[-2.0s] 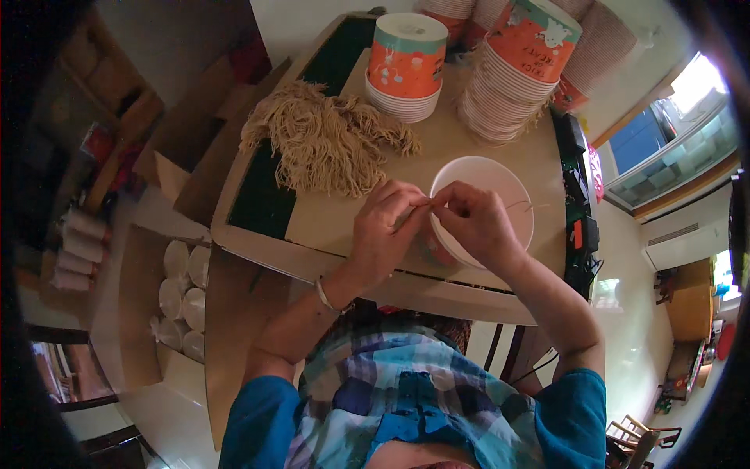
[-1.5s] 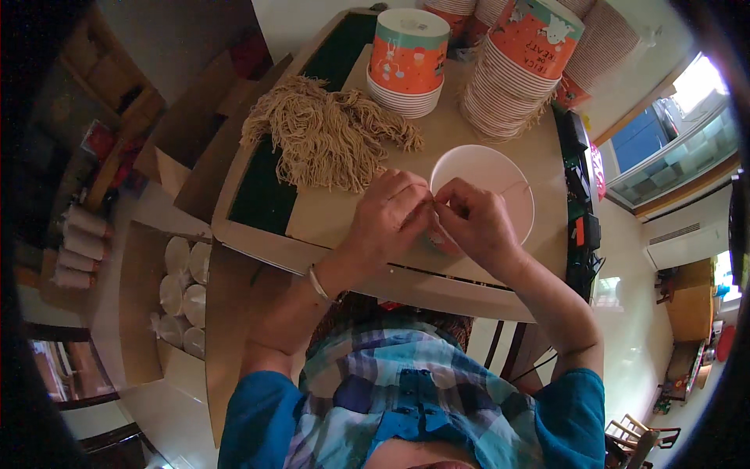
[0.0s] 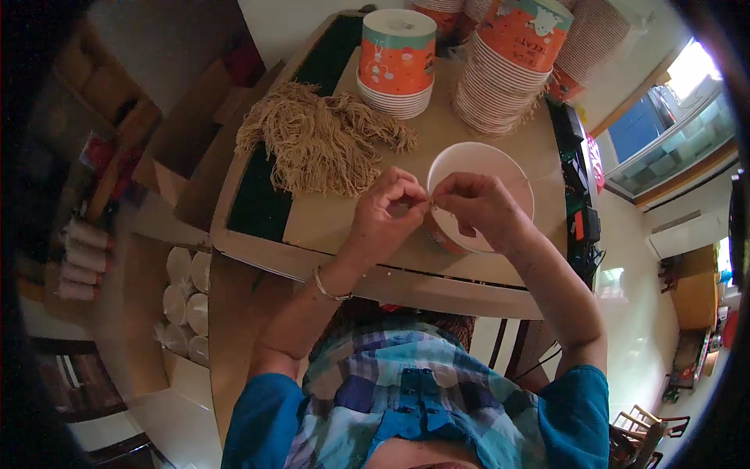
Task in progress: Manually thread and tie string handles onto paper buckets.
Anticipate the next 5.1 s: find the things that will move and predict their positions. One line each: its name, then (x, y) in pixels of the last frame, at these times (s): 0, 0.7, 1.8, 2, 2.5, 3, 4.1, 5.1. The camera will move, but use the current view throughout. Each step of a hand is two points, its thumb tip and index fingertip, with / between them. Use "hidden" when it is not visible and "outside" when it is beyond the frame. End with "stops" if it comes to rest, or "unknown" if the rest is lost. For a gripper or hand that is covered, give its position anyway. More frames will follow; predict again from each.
twine string handle: (431, 202) (498, 189) (501, 189) (504, 186) (446, 207) (442, 206) (441, 204) (516, 188)
left hand: (425, 204)/(425, 198) (425, 206)/(429, 201) (433, 211)/(431, 201) (435, 211)/(433, 202) (432, 209)/(435, 204) (433, 208)/(435, 204) (410, 189)/(414, 184) (432, 210)/(430, 199)
right hand: (438, 200)/(435, 201) (447, 216)/(448, 205) (447, 215)/(452, 213) (448, 213)/(452, 209) (454, 205)/(450, 202) (444, 211)/(442, 205) (445, 207)/(449, 208) (445, 210)/(446, 209)

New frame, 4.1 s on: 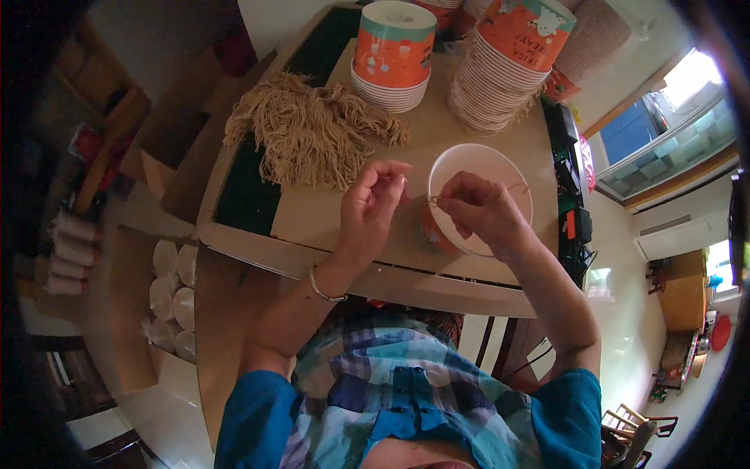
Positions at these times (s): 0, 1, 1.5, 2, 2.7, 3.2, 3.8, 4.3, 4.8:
twine string handle: (436, 200) (513, 187) (443, 199) (502, 190) (439, 204) (441, 202) (445, 205) (506, 189) (509, 189)
left hand: (405, 185)/(408, 180) (426, 206)/(425, 196) (426, 205)/(426, 198) stops
right hand: (439, 204)/(443, 205) (440, 207)/(441, 206) (443, 205)/(443, 197) (447, 222)/(438, 194) (446, 202)/(450, 200) (446, 202)/(447, 210) (449, 207)/(449, 201) (446, 212)/(448, 199) (452, 214)/(449, 208)

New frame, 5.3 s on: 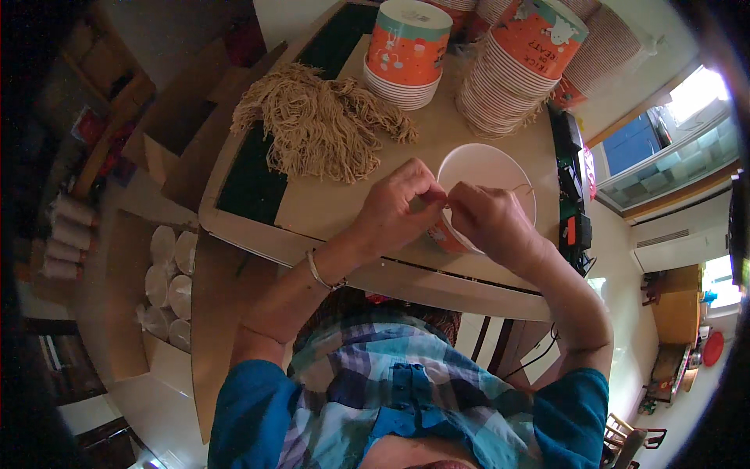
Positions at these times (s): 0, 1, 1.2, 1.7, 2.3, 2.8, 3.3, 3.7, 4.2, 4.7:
twine string handle: (520, 189) (453, 203) stops
right hand: (455, 209)/(459, 206) (464, 200)/(463, 205) (464, 213)/(465, 200) (460, 211)/(457, 193) (463, 206)/(465, 201) (458, 202)/(463, 200) (472, 192)/(464, 192) (459, 205)/(456, 193) (462, 195)/(465, 195) (465, 198)/(469, 197)

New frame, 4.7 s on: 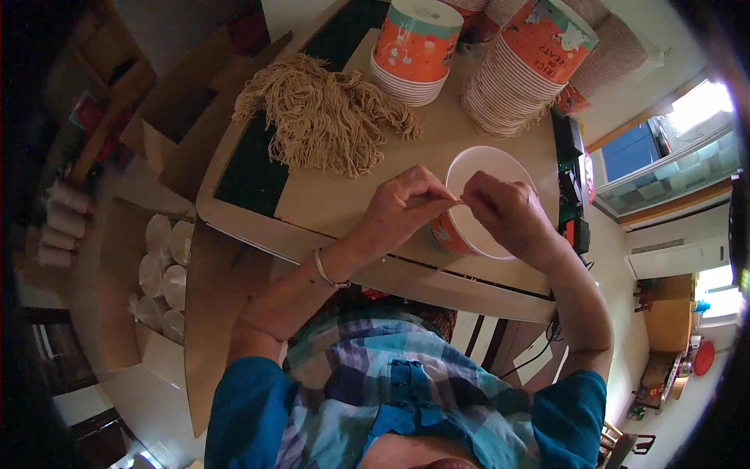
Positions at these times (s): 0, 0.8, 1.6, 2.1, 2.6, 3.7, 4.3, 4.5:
orange paper bucket: (490, 204) (490, 204) (490, 204) (493, 205) (493, 211) (490, 231) (493, 231) (501, 231)
twine string handle: (461, 200) (452, 207) (452, 204) (465, 203) (477, 198) (442, 208) (453, 196) (467, 195)
left hand: (449, 206)/(448, 201) (438, 211)/(437, 203) (442, 211)/(445, 199) (449, 211)/(450, 205) (453, 214)/(450, 206) (439, 194)/(440, 196) (456, 198)/(446, 196) (467, 195)/(458, 191)
right hand: (470, 198)/(474, 197) (470, 204)/(474, 203) (461, 201)/(466, 199) (485, 200)/(473, 183) (500, 181)/(498, 169) (500, 187)/(494, 187) (535, 237)/(537, 248) (539, 244)/(541, 254)

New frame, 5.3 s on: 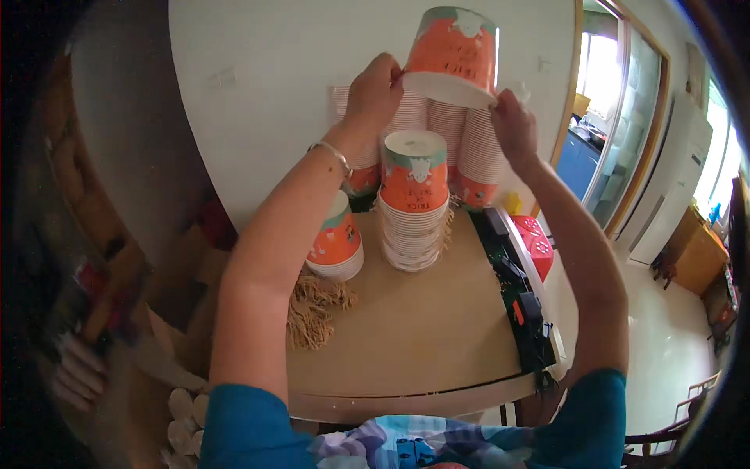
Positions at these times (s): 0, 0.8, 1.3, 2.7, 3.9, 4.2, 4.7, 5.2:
orange paper bucket: (452, 59) (416, 131) (416, 137) (417, 149) stops
left hand: (398, 83)/(394, 74) (375, 161)/(375, 153) (374, 167)/(376, 158) (369, 210)/(371, 205) (380, 201)/(382, 183) (390, 219)/(398, 206) (374, 159)/(371, 149) (388, 166)/(384, 142)
right hand: (493, 107)/(498, 104) (452, 167)/(452, 157) (457, 165)/(454, 155) (463, 210)/(453, 199) (423, 218)/(425, 208) (408, 255)/(400, 248) (444, 109)/(445, 95) (430, 145)/(414, 129)

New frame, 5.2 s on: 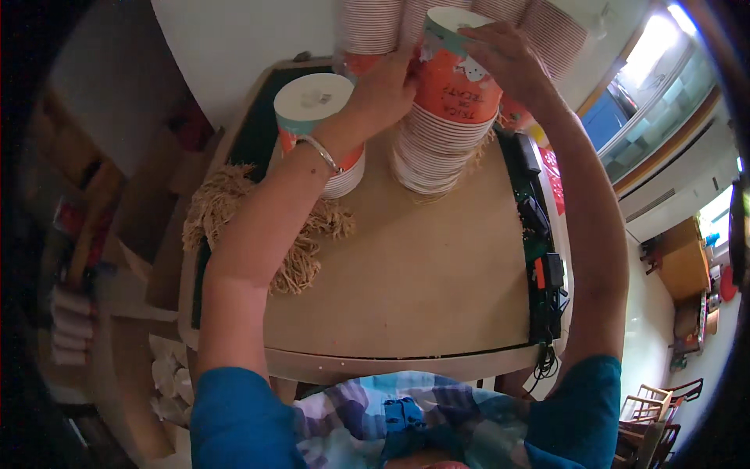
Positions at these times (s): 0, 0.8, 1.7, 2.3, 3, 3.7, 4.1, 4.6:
orange paper bucket: (316, 117) (321, 129) (327, 133) (330, 130) (253, 211) (337, 320) (350, 311) (367, 305)
left hand: (415, 80)/(415, 48) (331, 132)/(306, 81) (335, 129)/(317, 71) (335, 124)/(317, 66) (161, 193)/(188, 166) (258, 298)/(300, 273) (276, 297)/(312, 269) (288, 273)/(342, 263)
right hand: (478, 67)/(461, 41) (364, 194)/(362, 173) (359, 173)/(354, 178) (354, 167)/(353, 175) (379, 208)/(377, 204) (407, 291)/(398, 278) (418, 277)/(406, 272) (420, 255)/(425, 253)

